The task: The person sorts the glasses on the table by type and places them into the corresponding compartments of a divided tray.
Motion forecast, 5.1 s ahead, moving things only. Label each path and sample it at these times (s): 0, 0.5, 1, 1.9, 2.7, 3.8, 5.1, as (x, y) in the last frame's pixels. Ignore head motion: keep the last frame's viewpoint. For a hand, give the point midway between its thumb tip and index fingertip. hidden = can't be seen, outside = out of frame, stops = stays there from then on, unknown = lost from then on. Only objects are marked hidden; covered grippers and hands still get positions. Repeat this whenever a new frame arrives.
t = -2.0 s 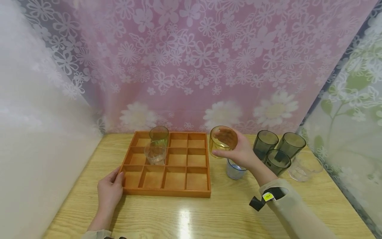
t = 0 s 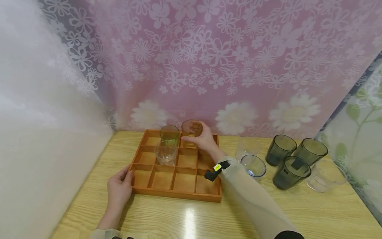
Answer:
right hand: (191, 130) (189, 131) (190, 134) (195, 132) (211, 131) (249, 147) (253, 168)

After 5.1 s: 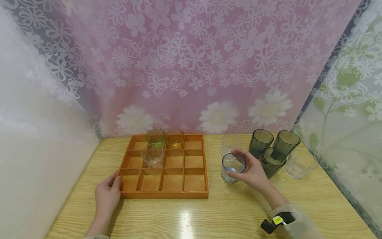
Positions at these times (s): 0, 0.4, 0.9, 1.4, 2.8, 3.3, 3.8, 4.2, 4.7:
blue glass: (232, 168) (233, 168) (232, 162) (224, 156) (197, 134) (193, 136) stops
right hand: (235, 162) (232, 166) (231, 160) (223, 155) (197, 132) (193, 136) (193, 136) (195, 136) (198, 135)

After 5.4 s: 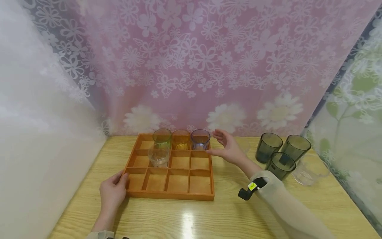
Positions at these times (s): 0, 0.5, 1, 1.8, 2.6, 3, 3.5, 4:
right hand: (215, 140) (223, 144) (239, 147) (273, 151) (288, 153) (283, 157) (277, 164) (275, 164)

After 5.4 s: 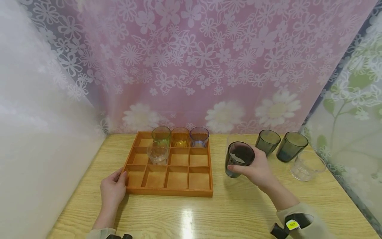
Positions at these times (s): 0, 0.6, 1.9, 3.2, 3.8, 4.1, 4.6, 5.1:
tall dark green glass: (239, 159) (210, 157) (155, 162) (152, 172) stops
right hand: (234, 157) (205, 157) (150, 161) (151, 171) (175, 167) (193, 162) (222, 156) (244, 154)

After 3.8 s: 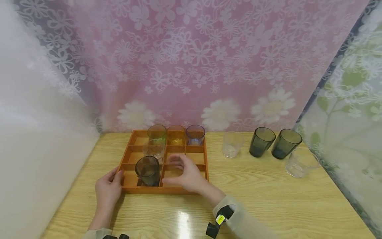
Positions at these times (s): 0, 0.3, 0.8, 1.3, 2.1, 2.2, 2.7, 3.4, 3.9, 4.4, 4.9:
right hand: (170, 167) (189, 163) (218, 156) (240, 155) (275, 159) (280, 158) (309, 149) (307, 152) (302, 155) (302, 156) (299, 157)

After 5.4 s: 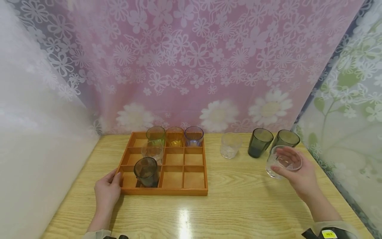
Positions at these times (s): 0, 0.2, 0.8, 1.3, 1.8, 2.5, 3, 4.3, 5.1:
clear glass: (284, 162) (275, 162) (247, 159) (220, 153) (204, 151) (193, 148) (179, 148) (174, 152) (174, 153)
right hand: (280, 158) (272, 158) (244, 155) (219, 151) (204, 148) (192, 144) (179, 145) (175, 151) (187, 152)

